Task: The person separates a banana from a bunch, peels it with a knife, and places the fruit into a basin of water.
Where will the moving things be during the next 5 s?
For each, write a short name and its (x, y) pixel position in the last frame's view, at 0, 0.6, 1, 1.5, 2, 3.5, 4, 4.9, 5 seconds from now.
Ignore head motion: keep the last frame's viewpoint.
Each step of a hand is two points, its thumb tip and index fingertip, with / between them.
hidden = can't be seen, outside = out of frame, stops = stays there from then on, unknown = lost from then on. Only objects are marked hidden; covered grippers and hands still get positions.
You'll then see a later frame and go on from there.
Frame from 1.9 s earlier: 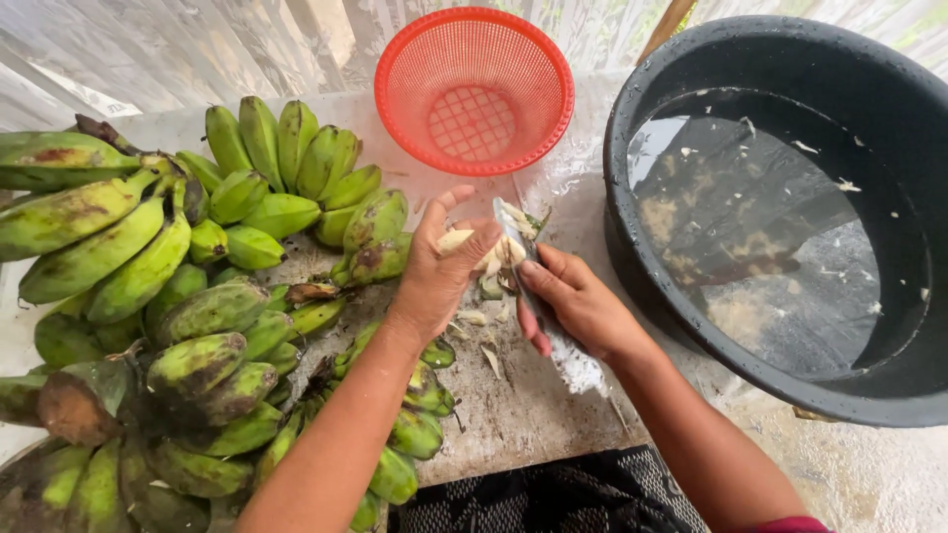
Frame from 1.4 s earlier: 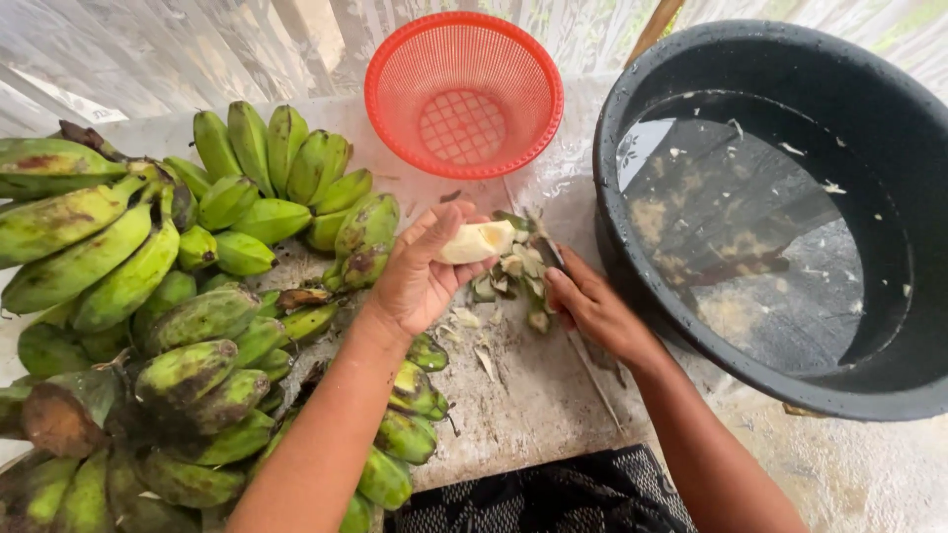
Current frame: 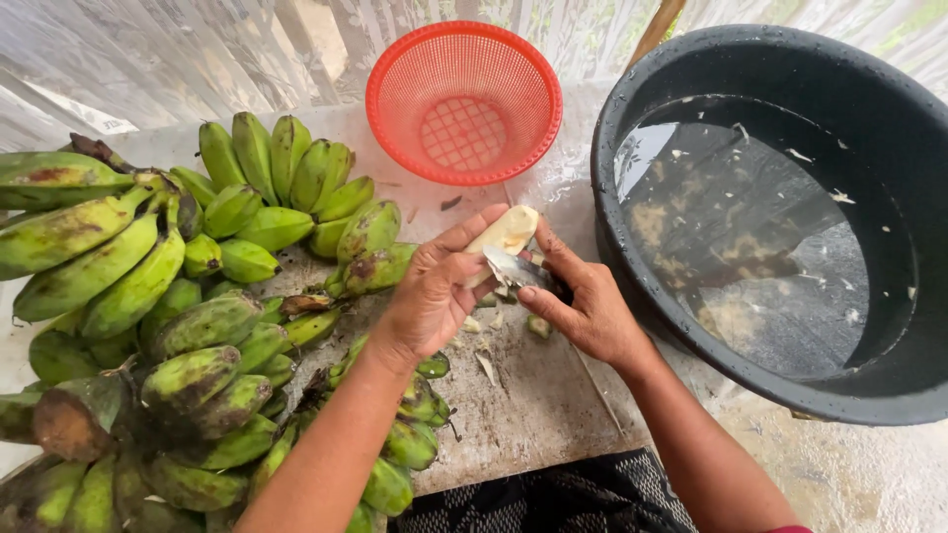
peeled pale banana: (502, 235) (509, 242) (494, 247) (480, 238) (490, 256) (484, 245) (473, 242) stops
large metal knife: (545, 283) (533, 277) (568, 268) (562, 280) (548, 262) (568, 285) (539, 273) (537, 280) (513, 297)
left hand: (480, 258)/(504, 211) (475, 253)/(507, 223) (475, 250)/(500, 213) (462, 240)/(488, 211) (476, 256)/(504, 230) (457, 231)/(493, 214) (456, 233)/(474, 200) stops
right hand: (519, 293)/(538, 217) (508, 286)/(540, 194) (562, 237)/(550, 190) (542, 265)/(547, 198) (518, 271)/(522, 207) (576, 255)/(529, 215) (526, 268)/(532, 265) (519, 281)/(526, 285) (498, 298)/(511, 296)

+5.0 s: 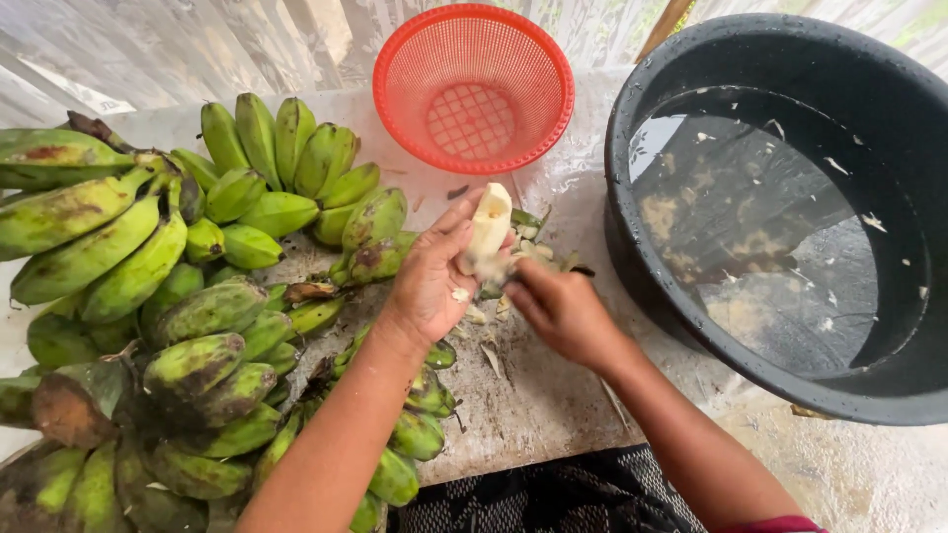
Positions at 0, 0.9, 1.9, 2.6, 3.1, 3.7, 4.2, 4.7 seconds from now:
large metal knife: (521, 287) (533, 285) (571, 273) (536, 302) (536, 275) (530, 285) (547, 262) (540, 282)
right hand: (506, 288)/(519, 286) (514, 286)/(529, 285) (556, 245)/(552, 261) (517, 287)/(517, 298) (522, 280)/(531, 284) (514, 280)/(532, 284) (534, 265)/(536, 266) (524, 284)/(539, 281)

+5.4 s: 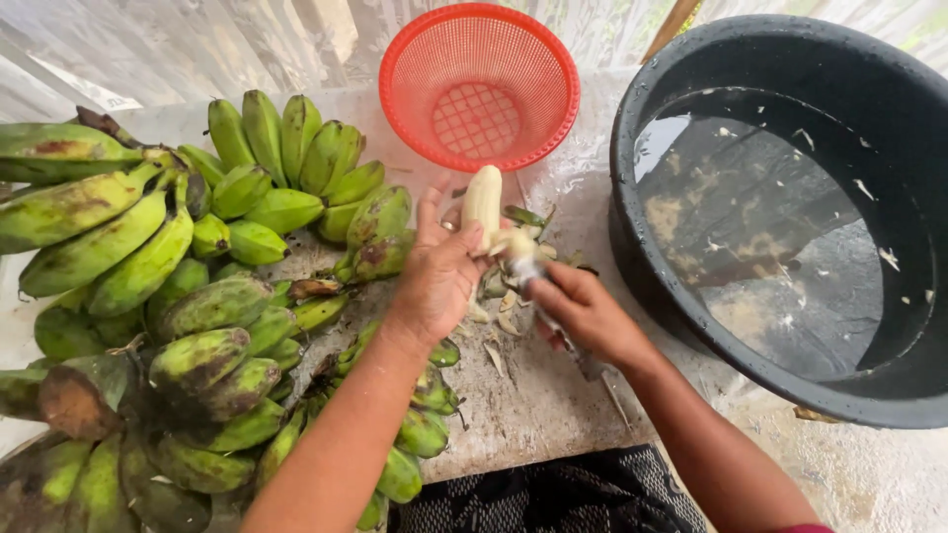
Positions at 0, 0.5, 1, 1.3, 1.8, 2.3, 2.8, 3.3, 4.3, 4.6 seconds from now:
peeled pale banana: (481, 210) (505, 228) (619, 226) (693, 215) (709, 229) (728, 245) stops
large metal knife: (560, 315) (579, 333) (703, 240) (758, 234) (645, 248) (458, 267) (547, 265) (534, 277) (535, 288) (551, 276)
single green banana: (382, 256) (382, 256) (382, 256) (435, 255) (444, 262) (422, 252) (502, 210) (490, 227) (516, 229) (511, 243)
small bunch of green bananas: (379, 221) (379, 221) (379, 221) (379, 218) (430, 219) (367, 190) (406, 218) (421, 216) stops
left hand: (476, 227)/(453, 175) (511, 263)/(503, 211) (503, 273)/(511, 232) (408, 270)/(430, 217) (452, 234)/(444, 177) (393, 193)/(348, 135) (475, 235)/(447, 192) (507, 268)/(473, 196) (488, 241)/(490, 206) (495, 266)/(502, 210)
right hand: (535, 289)/(521, 287) (555, 311)/(537, 271) (620, 242)/(650, 202) (702, 218)/(723, 177) (614, 250)/(610, 190) (442, 289)/(443, 242) (526, 254)/(511, 262) (540, 294)/(520, 246) (532, 250)/(532, 266) (563, 239)/(532, 258)

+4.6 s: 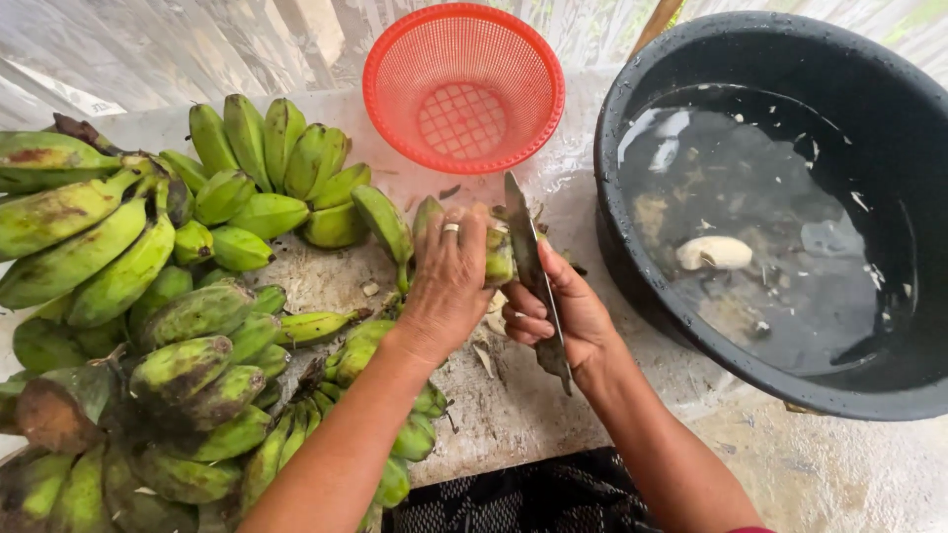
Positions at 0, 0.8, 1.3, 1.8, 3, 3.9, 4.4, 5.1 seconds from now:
large metal knife: (536, 281) (511, 287) (535, 289) (528, 292) (486, 275) (534, 274) (497, 299) (480, 289)
single green banana: (489, 252) (485, 264) (493, 270) (492, 259) (436, 222) (459, 240) (450, 238) (445, 238)
left hand: (482, 272)/(487, 217) (502, 304)/(522, 239) (497, 301)/(505, 239) (495, 295)/(492, 233) (419, 203)/(447, 194) (445, 210)/(460, 197) (413, 203)/(461, 209) (403, 204)/(444, 203)
right hand: (548, 244)/(517, 264) (514, 295)/(502, 231) (544, 252)/(512, 261) (522, 262)/(517, 273) (470, 282)/(482, 207) (558, 233)/(517, 252) (480, 322)/(482, 241) (469, 303)/(475, 240)

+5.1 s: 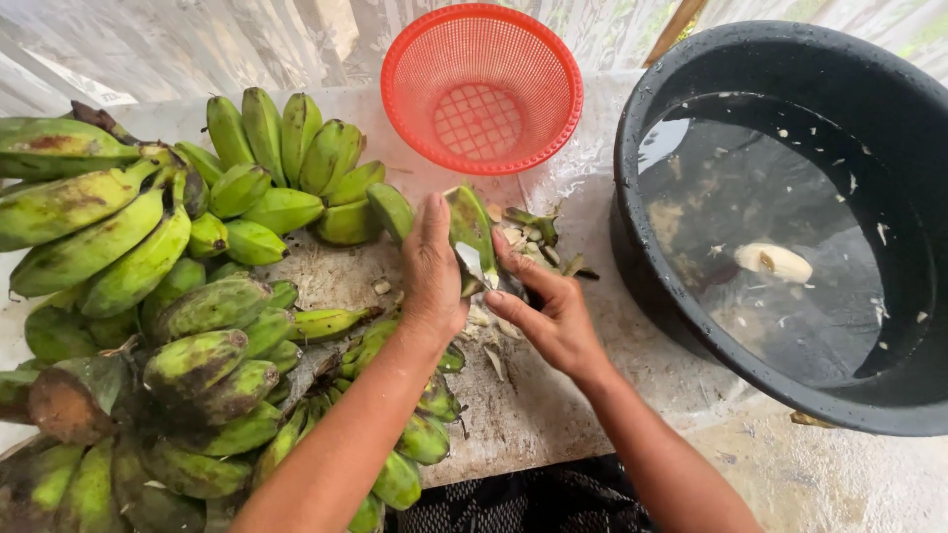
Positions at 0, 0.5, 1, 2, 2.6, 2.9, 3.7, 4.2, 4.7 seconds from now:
large metal knife: (499, 286) (505, 271) (551, 280) (545, 283) (551, 289) (565, 303) (520, 295) (528, 306) (533, 280)
single green banana: (468, 234) (466, 236) (477, 221) (489, 229) (497, 226) (464, 219) (470, 236) (472, 236) (477, 241)
left hand: (426, 198)/(465, 199) (423, 196)/(455, 206) (489, 214)/(470, 187) (521, 237)/(497, 196) (507, 229)/(496, 189) (418, 195)/(449, 177) (437, 197)/(460, 197) (446, 203)/(460, 197) (445, 205)/(473, 196)
right hand: (488, 300)/(495, 237) (501, 284)/(489, 231) (549, 235)/(504, 220) (546, 239)/(514, 231) (554, 235)/(522, 250) (563, 243)/(515, 243) (498, 312)/(498, 241) (531, 275)/(517, 259) (514, 282)/(503, 211)

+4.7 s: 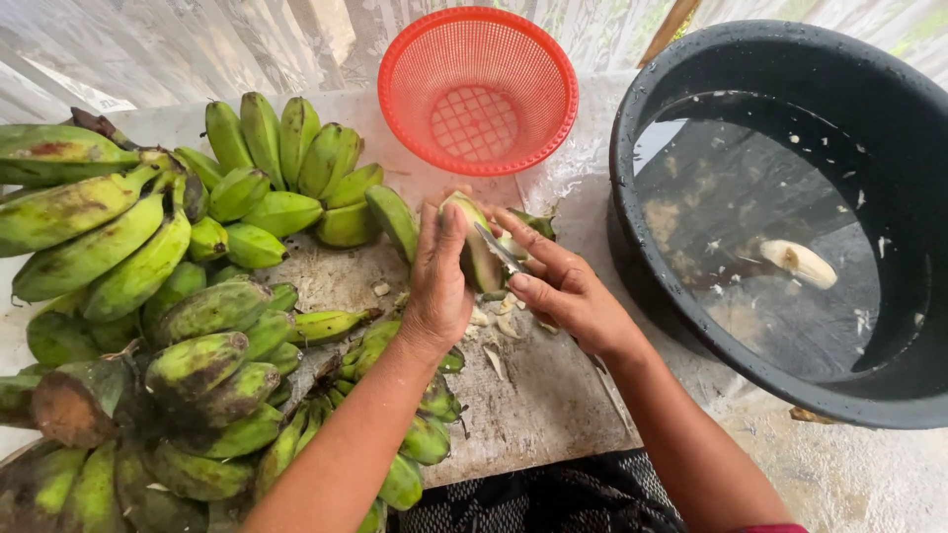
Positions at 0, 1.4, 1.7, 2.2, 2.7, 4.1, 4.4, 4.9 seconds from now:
large metal knife: (530, 281) (552, 290) (575, 298) (561, 292) (552, 285) (573, 282) (569, 299) (545, 287)
single green banana: (474, 243) (482, 244) (486, 240) (491, 240) (496, 234) (494, 242) (470, 223) (474, 222)
left hand: (443, 208)/(470, 199) (467, 214)/(485, 197) (523, 255)/(499, 200) (531, 260)/(509, 200) (529, 258)/(506, 183) (476, 226)/(490, 188) (437, 195)/(467, 174) (446, 199)/(467, 171)
right hand: (511, 284)/(500, 213) (549, 259)/(511, 239) (557, 267)/(530, 216) (543, 276)/(518, 215) (532, 271)/(518, 218) (592, 220)/(564, 231) (549, 265)/(545, 226) (524, 280)/(531, 222)

